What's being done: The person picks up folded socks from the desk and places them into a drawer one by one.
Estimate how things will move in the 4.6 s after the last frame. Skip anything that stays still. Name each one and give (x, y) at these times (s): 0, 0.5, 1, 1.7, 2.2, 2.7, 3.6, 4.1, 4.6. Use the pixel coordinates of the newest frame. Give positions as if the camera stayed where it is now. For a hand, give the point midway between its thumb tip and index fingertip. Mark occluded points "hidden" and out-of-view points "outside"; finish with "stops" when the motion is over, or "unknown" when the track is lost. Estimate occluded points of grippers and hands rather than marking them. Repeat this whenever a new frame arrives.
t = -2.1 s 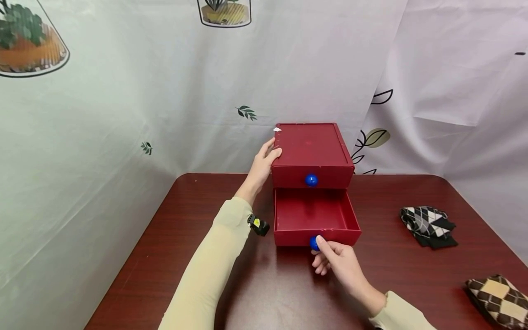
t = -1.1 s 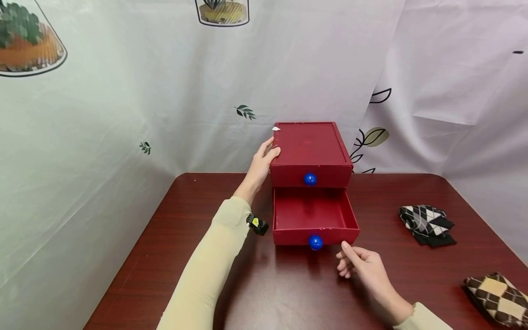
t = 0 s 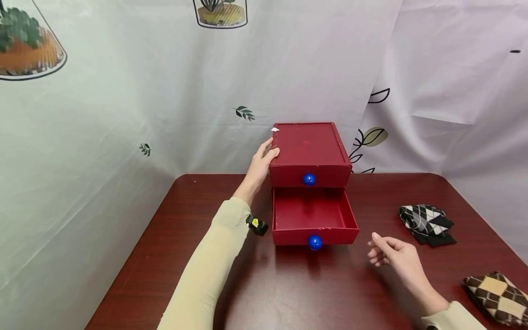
black and white argyle socks: (427, 224) (427, 224) (427, 224) (427, 224) (427, 224) (427, 224) (418, 219) stops
right hand: (371, 243) (385, 234) (406, 223) (429, 207) (436, 205) (436, 206) (427, 213) (424, 212) (431, 213)

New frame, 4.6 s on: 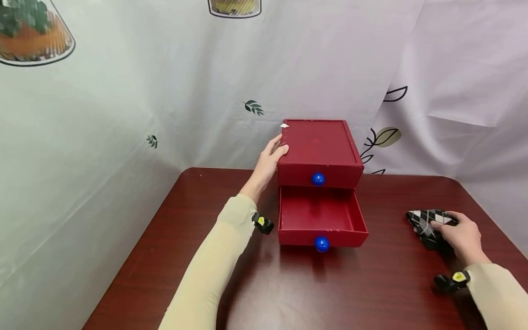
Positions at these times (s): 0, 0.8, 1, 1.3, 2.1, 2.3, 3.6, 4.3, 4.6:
black and white argyle socks: (431, 226) (426, 225) (422, 221) (418, 216) (407, 210) (404, 208) (368, 201) (344, 200) (333, 203)
right hand: (445, 218) (436, 210) (431, 206) (428, 201) (419, 194) (416, 192) (376, 185) (351, 184) (339, 191)

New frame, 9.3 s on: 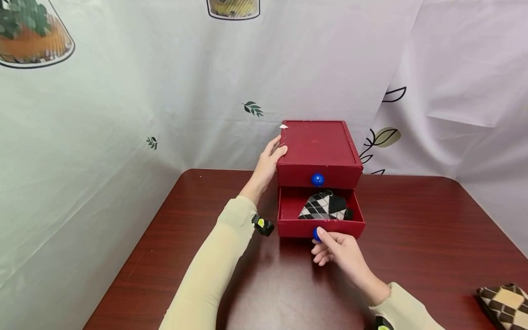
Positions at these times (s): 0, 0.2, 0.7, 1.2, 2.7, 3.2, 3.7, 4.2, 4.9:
red drawer with blue knob: (320, 225) (320, 220) (319, 209) (318, 203) (316, 196) stops
red drawer with blue knob: hidden hidden hidden hidden (312, 212) (312, 212) (312, 212) (313, 215) (315, 225)
right hand: (313, 238) (313, 233) (311, 221) (310, 212) (317, 215) (310, 218) (306, 217) (307, 222) (308, 234)

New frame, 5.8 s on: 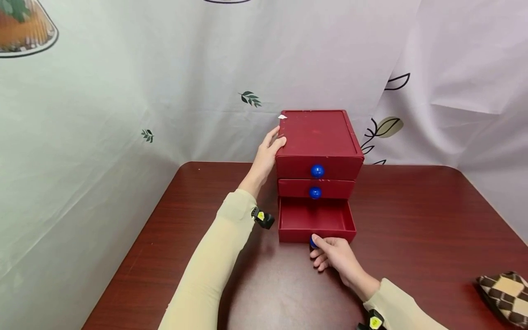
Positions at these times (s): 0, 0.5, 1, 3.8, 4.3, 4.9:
brown and tan argyle socks: (507, 294) (507, 294) (507, 294) hidden hidden (466, 265)
right hand: (309, 247) (313, 253) (343, 256) unknown

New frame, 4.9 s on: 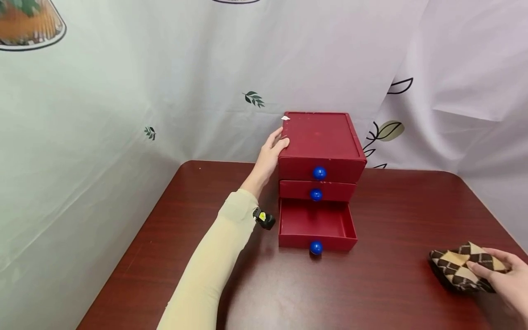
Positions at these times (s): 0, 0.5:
brown and tan argyle socks: (466, 268) (447, 247)
right hand: (483, 259) (457, 232)

